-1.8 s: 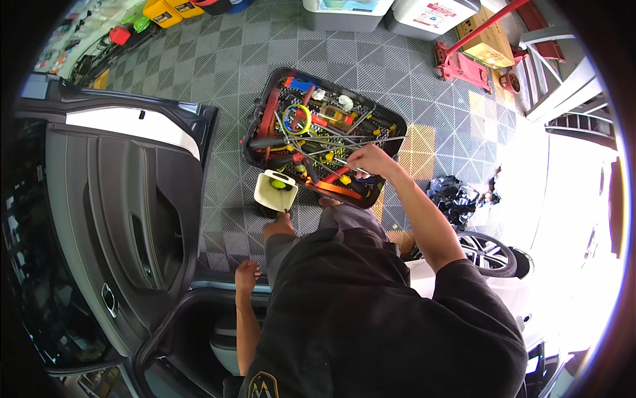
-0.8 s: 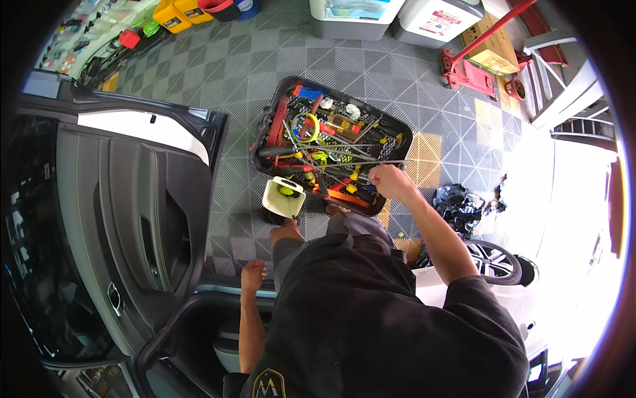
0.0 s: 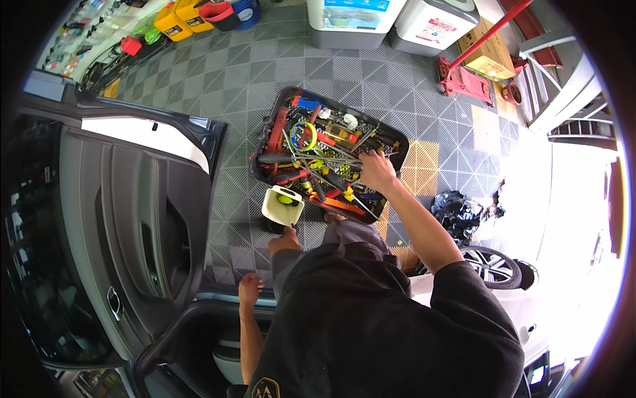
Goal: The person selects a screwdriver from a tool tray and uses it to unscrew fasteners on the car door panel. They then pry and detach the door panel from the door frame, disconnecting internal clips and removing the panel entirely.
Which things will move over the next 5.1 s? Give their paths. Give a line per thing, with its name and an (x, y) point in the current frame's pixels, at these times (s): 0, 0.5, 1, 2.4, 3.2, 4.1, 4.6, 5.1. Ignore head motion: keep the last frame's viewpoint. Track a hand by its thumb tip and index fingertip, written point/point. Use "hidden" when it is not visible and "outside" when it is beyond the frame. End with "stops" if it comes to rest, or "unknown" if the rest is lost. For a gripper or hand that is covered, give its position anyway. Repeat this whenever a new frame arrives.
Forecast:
left hand: (256, 276)/(259, 278) (260, 277)/(262, 279) (259, 275)/(262, 278) (256, 269)/(260, 272) (263, 313)/(268, 314) (282, 320)/(287, 321) (260, 371)/(266, 369) (279, 381)/(286, 382)
right hand: (367, 170)/(362, 158) (385, 148)/(385, 136) (390, 150)/(387, 135) (390, 157)/(391, 147) (386, 148)/(397, 136) (190, 266)/(185, 268) (226, 364)/(229, 369) (243, 369)/(236, 374)

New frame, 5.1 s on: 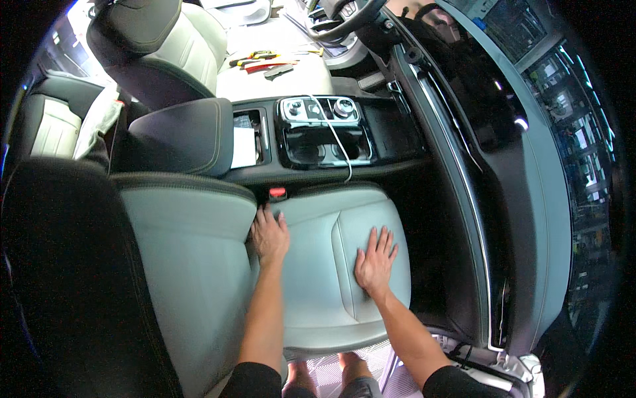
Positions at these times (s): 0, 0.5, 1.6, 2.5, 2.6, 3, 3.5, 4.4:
yellow and black screwdriver: (262, 55) (262, 55) (275, 57) (169, 53) (174, 96) (306, 364) outside outside
left hand: (283, 215)/(268, 207) (272, 227)/(265, 221) (286, 248)/(275, 240) (264, 231)/(251, 223) (265, 230)/(252, 222) (248, 196)/(240, 187) unknown
right hand: (362, 252)/(378, 230) (363, 264)/(379, 240) (292, 49)/(292, 48) (193, 82)/(198, 70) (189, 119)/(195, 105) (345, 387)/(338, 376) outside outside

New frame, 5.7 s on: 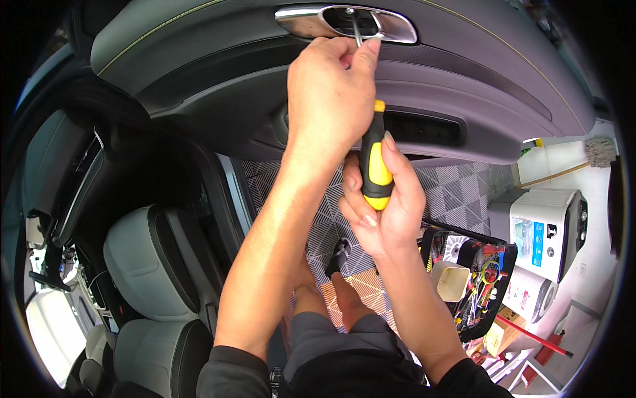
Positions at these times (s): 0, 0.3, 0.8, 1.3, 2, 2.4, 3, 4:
yellow and black screwdriver: (375, 144) (378, 136) (352, 103) (349, 128) (360, 123) (363, 120) (357, 120) (363, 139)
left hand: (374, 44)/(357, 53) (374, 35)/(363, 55) (307, 69)/(320, 108) (359, 60)/(373, 82) (360, 78)/(377, 79) (361, 80)/(366, 101) (330, 69)/(388, 90) (369, 84)/(384, 111)
right hand: (394, 142)/(362, 135) (397, 128)/(360, 125) (332, 105)/(327, 120) (403, 154)/(321, 153) (391, 177)/(318, 158) (340, 164)/(374, 119) (351, 153)/(335, 149) (344, 163)/(388, 157)

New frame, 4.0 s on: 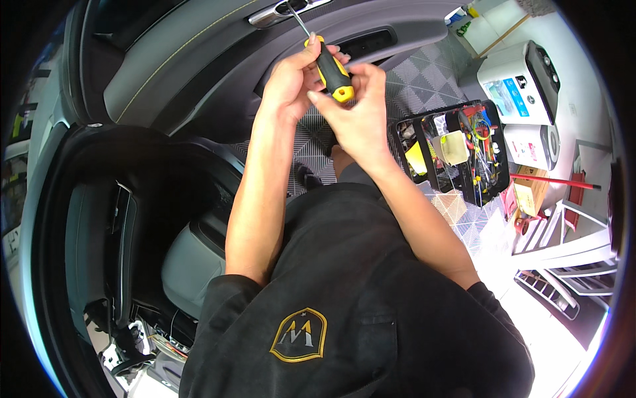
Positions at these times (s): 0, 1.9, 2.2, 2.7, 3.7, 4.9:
yellow and black screwdriver: (328, 66) (311, 72) (317, 79) (329, 81) (411, 57) (392, 34)
left hand: (314, 35)/(330, 45) (278, 30)/(273, 32) (295, 26)/(268, 17) (290, 21)/(274, 18) (384, 48)/(397, 53) (377, 40)/(397, 44)
right hand: (326, 82)/(348, 68) (296, 39)/(288, 55) (300, 45)/(290, 55) (309, 54)/(305, 66) (421, 72)/(402, 45) (382, 21)/(388, 32)

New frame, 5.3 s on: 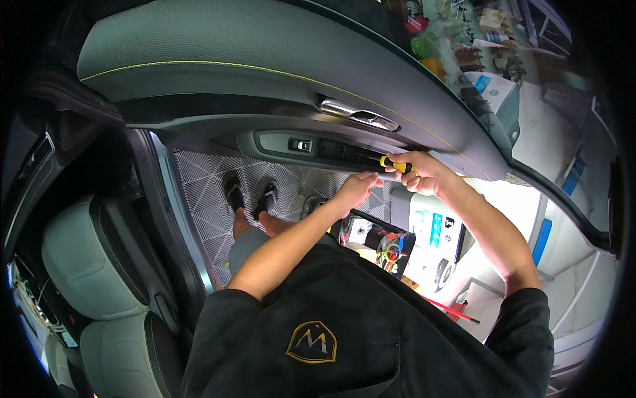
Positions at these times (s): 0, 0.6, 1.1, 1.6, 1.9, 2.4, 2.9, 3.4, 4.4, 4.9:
yellow and black screwdriver: (392, 163) (390, 161) (395, 168) (395, 162) (400, 170) (395, 164) (396, 173) (395, 166) (375, 145) (380, 147)
left hand: (377, 174)/(383, 186) (385, 169)/(384, 153) (391, 173)/(393, 158) (395, 173)/(392, 155) (393, 170)/(386, 156) (387, 169)/(387, 151) (387, 175)/(386, 163) (386, 170)/(386, 159) (363, 151)/(362, 136) (372, 155)/(364, 143)
right hand: (391, 158)/(391, 169) (384, 169)/(395, 178) (397, 180)/(402, 183) (403, 175)/(401, 160) (411, 167)/(414, 170) (404, 167)/(413, 157) (396, 180)/(406, 166) (397, 171)/(405, 157) (390, 170)/(393, 149) (388, 169)/(393, 146)

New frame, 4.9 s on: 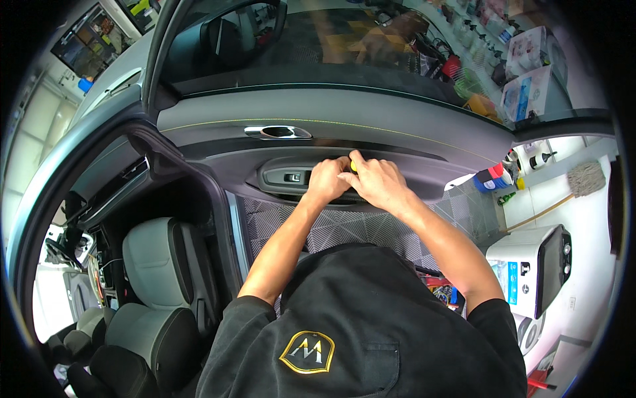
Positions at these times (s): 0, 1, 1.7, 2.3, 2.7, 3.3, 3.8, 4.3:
yellow and black screwdriver: (353, 166) (348, 172) (342, 172) (369, 182) (364, 174) (365, 184) (365, 177) (344, 181)
left hand: (356, 178)/(348, 170) (326, 176)/(334, 173) (344, 186)/(347, 174) (367, 190)/(370, 174) (361, 184)/(364, 168) (359, 191)/(359, 176) (364, 184)/(359, 172) (355, 187)/(347, 174)
right hand: (350, 178)/(357, 160) (352, 173)/(356, 159) (337, 170)/(353, 168) (366, 193)/(371, 194) (377, 189)/(382, 181) (359, 189)/(363, 193) (371, 190)/(378, 182) (324, 168)/(339, 164)

